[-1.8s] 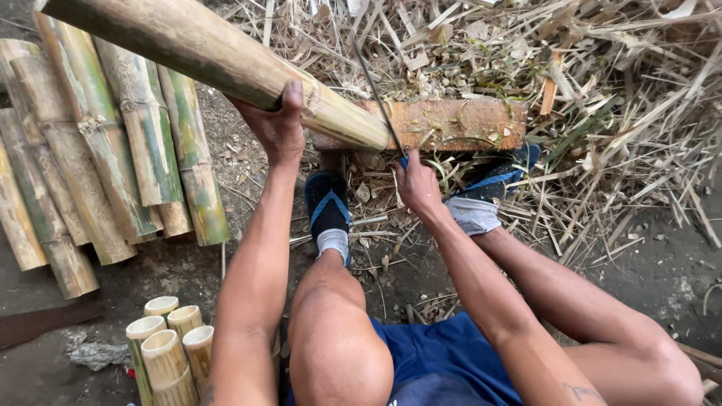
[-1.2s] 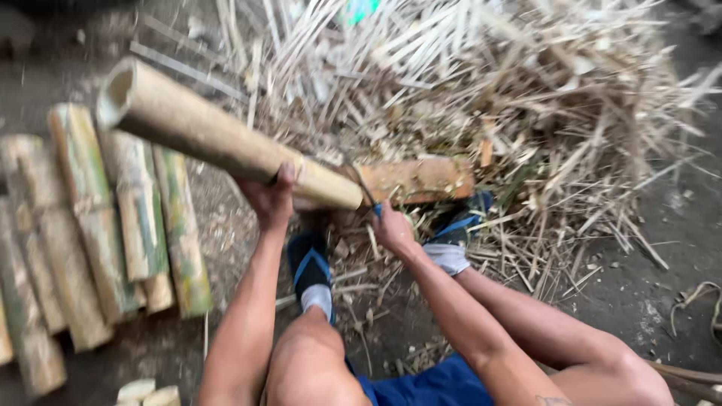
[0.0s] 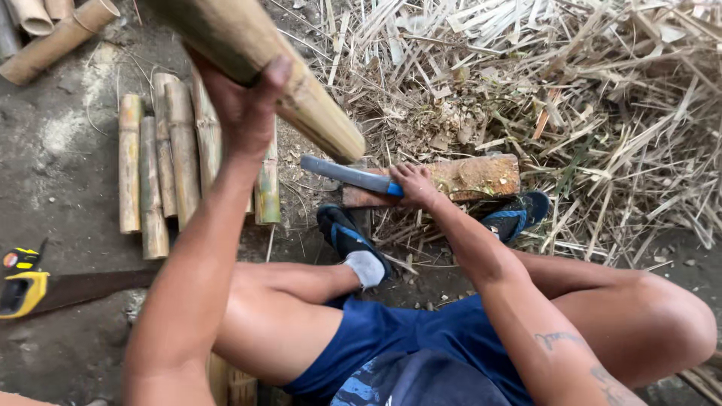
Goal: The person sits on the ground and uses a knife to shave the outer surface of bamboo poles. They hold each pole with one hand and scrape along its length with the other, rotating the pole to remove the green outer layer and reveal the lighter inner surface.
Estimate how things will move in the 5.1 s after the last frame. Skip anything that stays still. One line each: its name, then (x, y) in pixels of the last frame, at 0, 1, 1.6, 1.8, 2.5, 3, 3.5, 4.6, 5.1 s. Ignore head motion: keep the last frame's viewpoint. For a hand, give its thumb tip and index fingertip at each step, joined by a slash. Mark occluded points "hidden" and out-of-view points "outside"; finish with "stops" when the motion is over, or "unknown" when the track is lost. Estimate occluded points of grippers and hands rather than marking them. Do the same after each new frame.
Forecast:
green and tan bamboo pole: (254, 56) (297, 121) (298, 122) (294, 120) (293, 128) (284, 122) (287, 126) (286, 134) (283, 132)
long knife with blue handle: (355, 177) (399, 143) (405, 160) (407, 124) (397, 160) (398, 132) (402, 139) (404, 169) (393, 157)
left hand: (282, 68)/(203, 16) (338, 134)/(289, 132) (341, 135)/(288, 133) (339, 138)/(289, 134) (336, 146)/(293, 132) (334, 139)/(288, 127) (335, 144)/(287, 131) (325, 149)/(279, 141) (330, 147)/(279, 139)
right hand: (400, 208)/(390, 164) (411, 196)/(421, 188) (415, 199)/(424, 195) (420, 195)/(428, 190) (414, 206)/(425, 200) (415, 196)/(424, 185) (417, 191)/(425, 190) (415, 213)/(425, 210) (411, 204)/(419, 200)

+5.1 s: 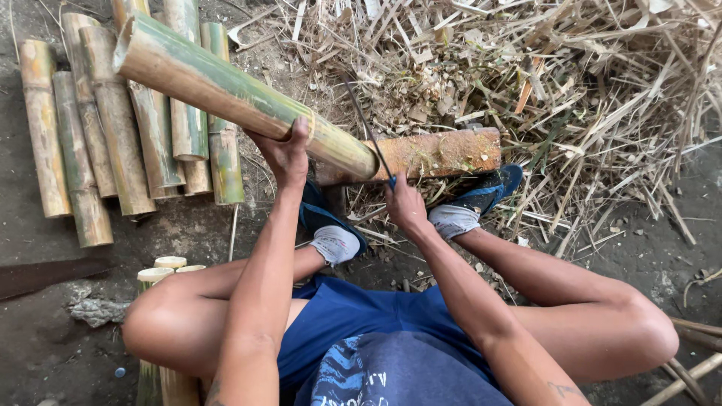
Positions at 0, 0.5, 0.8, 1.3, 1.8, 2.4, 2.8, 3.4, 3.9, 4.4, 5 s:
long knife with blue handle: (371, 134) (368, 135) (373, 98) (389, 146) (372, 128) (380, 127) (371, 135) (385, 138) (378, 99) (370, 97) (382, 96)
left hand: (304, 126)/(241, 111) (307, 132)/(246, 108) (311, 131)/(250, 109) (306, 132)/(244, 108) (308, 128)/(242, 112) (303, 132)/(251, 109) (306, 131)/(265, 105) (300, 139)/(244, 116) (305, 133)/(250, 110) (310, 134)/(255, 111) (305, 135)/(270, 110)
right hand: (389, 188)/(398, 183) (389, 182)/(396, 179) (391, 173)/(398, 165) (399, 193)/(408, 191) (389, 181)/(395, 179) (394, 179)/(403, 175) (385, 180)/(395, 174) (394, 186)/(404, 184) (391, 174)/(401, 169) (387, 172)/(392, 170) (395, 170)/(405, 164)

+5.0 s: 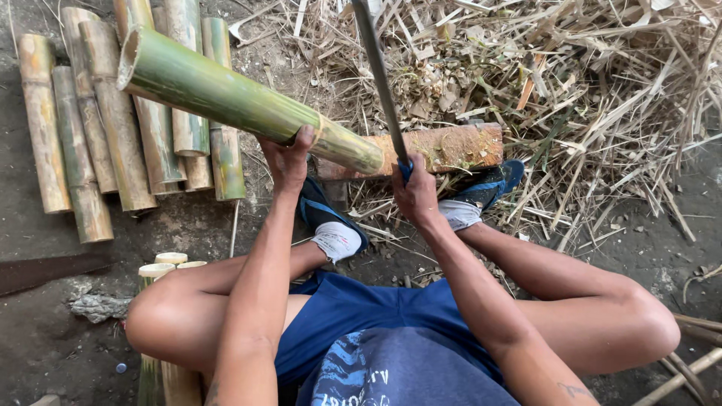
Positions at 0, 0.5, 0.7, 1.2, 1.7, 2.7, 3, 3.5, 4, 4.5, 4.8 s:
green and tan bamboo pole: (248, 106) (261, 103) (260, 110) (248, 103) (247, 104) (251, 100) (255, 104) (249, 100) (252, 104) (255, 93) (256, 104)
long knife with blue handle: (385, 92) (375, 115) (404, 125) (392, 92) (381, 104) (378, 128) (377, 107) (377, 122) (386, 137) (390, 85) (386, 122)
left hand: (307, 131)/(272, 106) (322, 130)/(286, 103) (315, 139)/(285, 108) (309, 123)/(246, 112) (309, 119)/(249, 115) (311, 119)/(254, 98) (309, 125)/(262, 101) (308, 129)/(281, 106) (305, 119)/(246, 93) (316, 117)/(253, 99) (313, 119)/(248, 104)
right hand: (397, 166)/(407, 160) (395, 176)/(402, 167) (406, 175)/(418, 175) (401, 172)/(410, 160) (396, 177)/(406, 172) (389, 174)/(399, 173) (392, 172)/(402, 165) (392, 173)/(402, 171) (393, 186)/(401, 186) (398, 167)/(408, 158) (395, 169)/(404, 163)

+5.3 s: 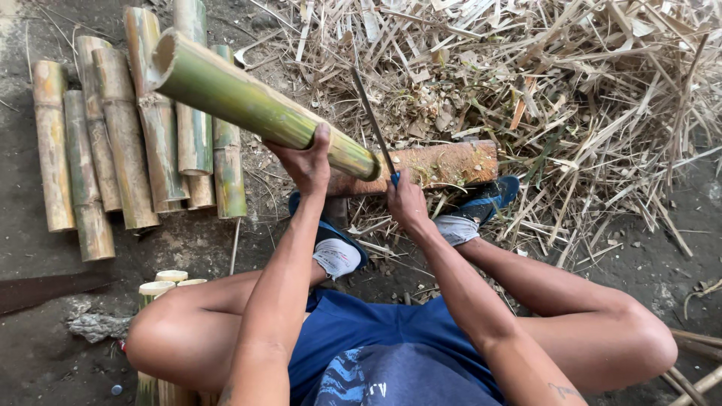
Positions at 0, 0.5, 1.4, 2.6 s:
long knife with blue handle: (375, 127) (396, 110) (384, 138) (382, 117)
left hand: (323, 130)/(261, 122) (315, 136)/(257, 118) (311, 139)/(268, 114) (326, 133)/(270, 118)
right hand: (390, 180)/(397, 179) (404, 175)/(413, 176) (397, 190)/(406, 188) (398, 189)/(406, 182)

